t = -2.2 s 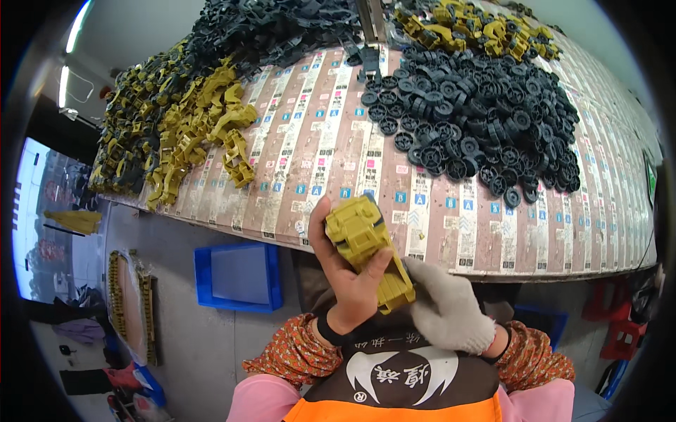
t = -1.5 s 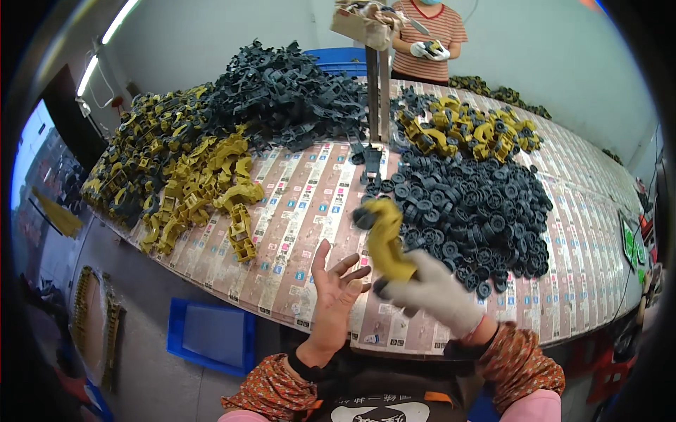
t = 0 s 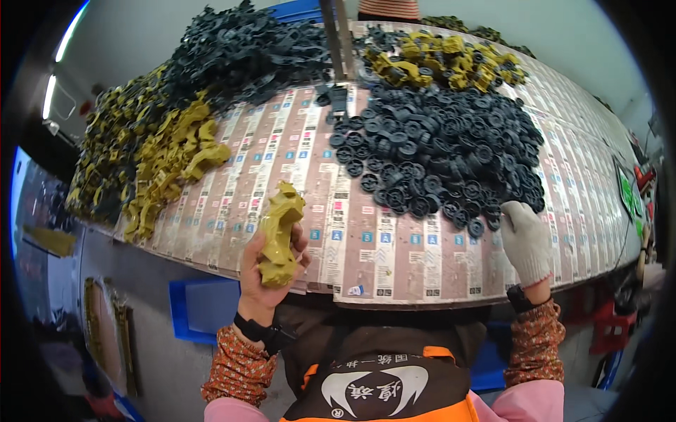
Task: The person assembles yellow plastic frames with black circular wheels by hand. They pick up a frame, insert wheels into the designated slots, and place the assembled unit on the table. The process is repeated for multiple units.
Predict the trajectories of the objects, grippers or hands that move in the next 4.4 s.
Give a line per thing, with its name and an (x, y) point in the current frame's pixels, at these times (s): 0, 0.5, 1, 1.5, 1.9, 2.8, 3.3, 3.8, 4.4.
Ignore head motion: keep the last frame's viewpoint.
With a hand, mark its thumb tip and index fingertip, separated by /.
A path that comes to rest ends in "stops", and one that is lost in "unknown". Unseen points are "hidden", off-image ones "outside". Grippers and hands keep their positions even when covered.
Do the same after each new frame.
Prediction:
yellow plastic toy car frame: (280, 234) (329, 274) (363, 301) (363, 303) (367, 304) (373, 299) (360, 302) (343, 288) (322, 273)
black plastic wheel: hidden (472, 229) (389, 268) (387, 271) (389, 271) (398, 286) (379, 275) (355, 254) (322, 234)
black plastic wheel: hidden hidden hidden hidden hidden hidden hidden (412, 190) (372, 280)
left hand: (257, 232)/(290, 221) (306, 264)/(343, 252) (363, 288)/(369, 281) (367, 294)/(370, 281) (372, 298)/(371, 281) (379, 304)/(366, 277) (372, 298)/(360, 268) (348, 273)/(349, 261) (332, 261)/(323, 247)
right hand: (505, 217)/(505, 210) (471, 236)/(480, 225) (402, 279)/(390, 259) (398, 279)/(387, 269) (398, 278)/(393, 270) (397, 302)/(394, 280) (393, 313)/(388, 269) (414, 197)/(418, 191) (377, 287)/(373, 272)

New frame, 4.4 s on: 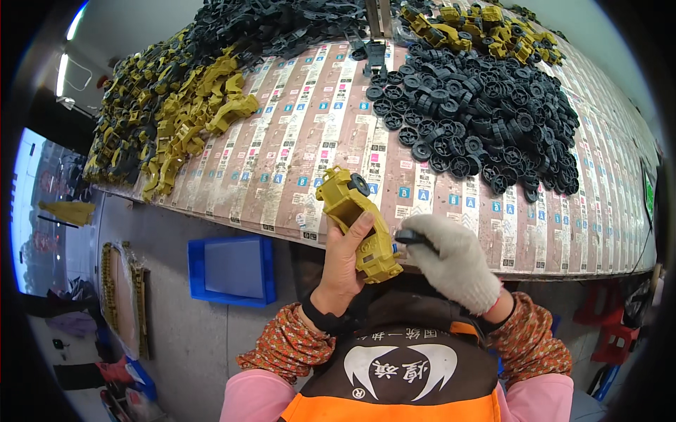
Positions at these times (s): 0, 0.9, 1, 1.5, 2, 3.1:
yellow plastic toy car frame: (359, 225) (392, 239) (396, 236) (406, 227) (367, 233) (393, 257)
black plastic wheel: (410, 237) (414, 271) hidden hidden hidden hidden
black plastic wheel: hidden hidden hidden hidden (471, 145) (423, 219)
left hand: (369, 214)/(359, 200) (408, 252)/(380, 208) (411, 253)/(394, 207) (356, 230)/(370, 189) (368, 207)/(374, 197) (407, 252)/(388, 214)
right hand: (414, 246)/(411, 229) (416, 280)/(405, 263) (431, 260)/(422, 239) (447, 240)/(443, 224) (468, 166)/(470, 161) (423, 229)/(420, 212)

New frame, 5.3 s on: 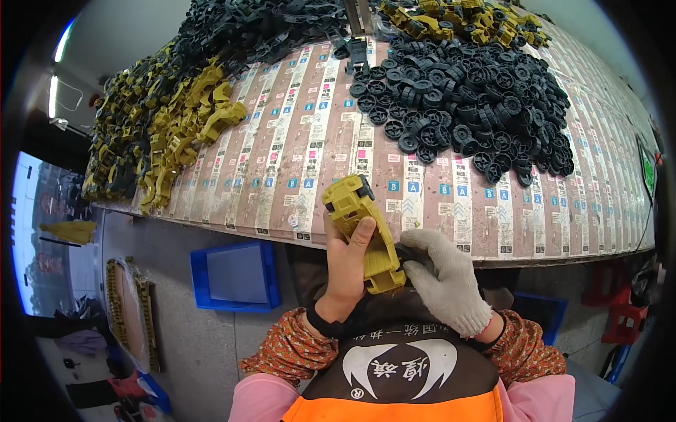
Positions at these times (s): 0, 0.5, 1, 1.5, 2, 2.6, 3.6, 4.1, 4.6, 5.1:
yellow plastic toy car frame: (365, 234) (399, 257) (380, 168) (430, 4) hidden hidden hidden hidden hidden hidden
black plastic wheel: (365, 188) (405, 224) hidden hidden hidden hidden hidden hidden hidden hidden
bunch of yellow plastic frames: (187, 124) (187, 124) (187, 124) (187, 124) (187, 124) (200, 116) (258, 99) (255, 99) (267, 101) (265, 108)
left hand: (367, 217)/(361, 204) (415, 269)/(364, 223) (379, 172)/(346, 140) (228, 168)/(221, 163) (142, 182)/(140, 185) (186, 139)/(168, 138) (172, 127)/(154, 119) (199, 78)/(190, 81) (252, 87)/(236, 72) (213, 56)/(220, 52)
right hand: (412, 266)/(407, 238) (405, 273)/(407, 243) (386, 219)/(402, 158) outside/(441, 1) (387, 198)/(364, 160) (380, 218)/(371, 184) (384, 211)/(378, 190) (386, 211)/(379, 193) stops

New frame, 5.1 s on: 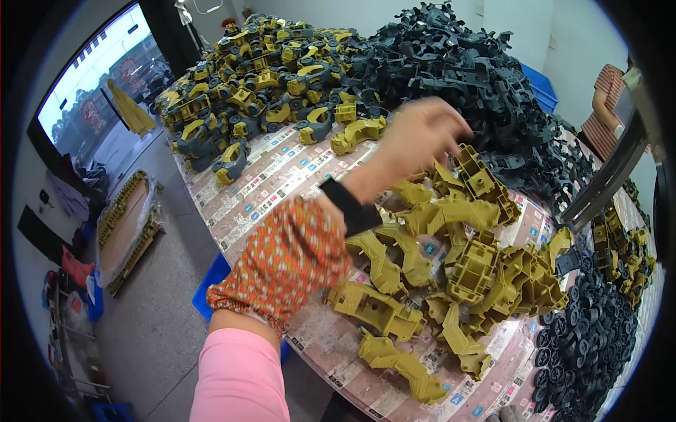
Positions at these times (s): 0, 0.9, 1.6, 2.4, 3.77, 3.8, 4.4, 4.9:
yellow plastic toy car frame: (401, 366) (401, 366) (401, 366) (401, 366) (401, 366) (401, 366) (366, 389) (336, 383)
bunch of yellow plastic frames: (454, 253) (448, 248) (444, 286) (460, 313) (458, 300) stops
left hand: (452, 131)/(454, 127) (386, 164)/(395, 152) (424, 165)/(429, 156) (415, 201)/(413, 184) (362, 406)/(366, 398) (366, 404)/(369, 396) (373, 391)/(367, 384) (348, 387)/(340, 383)
right hand: outside/(495, 415) outside/(495, 416) outside/(496, 415) outside/(500, 415) outside/(453, 415) outside/(453, 414) (383, 346)/(387, 344) outside/(464, 404)

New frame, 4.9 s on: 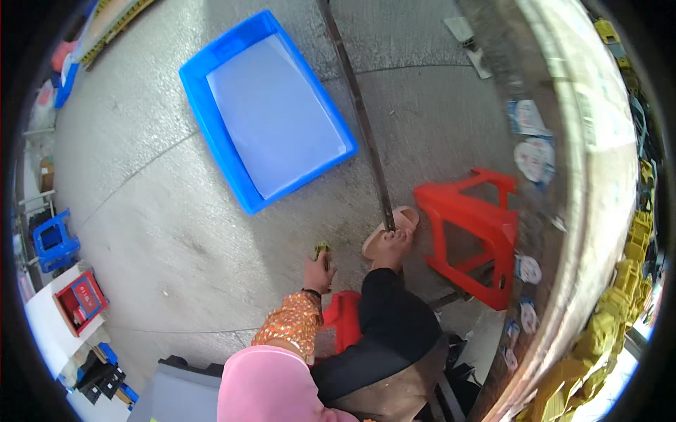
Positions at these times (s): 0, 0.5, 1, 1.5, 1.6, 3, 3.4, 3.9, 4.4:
yellow plastic toy car frame: (322, 254) (336, 348) outside outside outside outside outside outside outside
left hand: (333, 268)/(327, 257) (320, 360)/(350, 306) outside outside outside outside outside outside outside
right hand: (454, 411)/(490, 401) outside/(494, 411) outside outside outside outside outside outside outside

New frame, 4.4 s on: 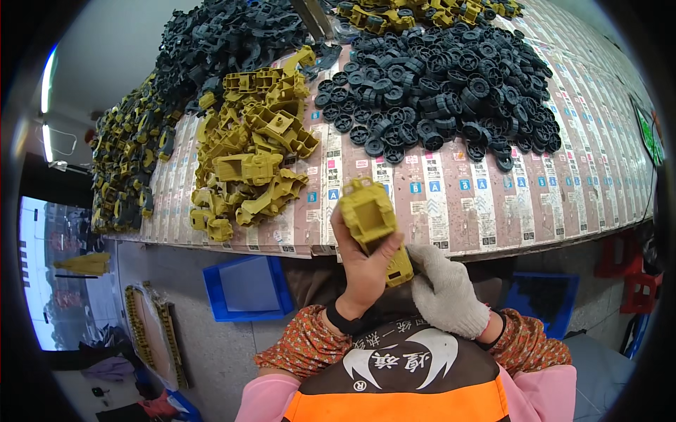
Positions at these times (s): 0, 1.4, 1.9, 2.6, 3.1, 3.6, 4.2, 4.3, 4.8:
yellow plastic toy car frame: (376, 230) (392, 228) (400, 238) (414, 245) (424, 253) (407, 238) (392, 229) (391, 228) (406, 230)
black plastic wheel: hidden (513, 148) (487, 146) (440, 208) (455, 234) (423, 193) (397, 180) (396, 180) hidden
black plastic wheel: hidden hidden hidden (517, 164) (517, 164) (517, 165) (431, 251) (430, 253) hidden
left hand: (398, 235)/(357, 199) (388, 203)/(391, 191) (401, 214)/(397, 194) (428, 234)/(400, 187) (438, 261)/(427, 208) (419, 217)/(395, 178) (397, 207)/(367, 171) (399, 208)/(361, 170) (426, 238)/(367, 193)
right hand: (420, 276)/(410, 250) (500, 147)/(514, 150) (491, 162)/(497, 149) (444, 224)/(445, 198) (454, 248)/(449, 229) (512, 171)/(521, 161) (435, 267)/(423, 234) (433, 265)/(426, 232) (424, 284)/(423, 229)

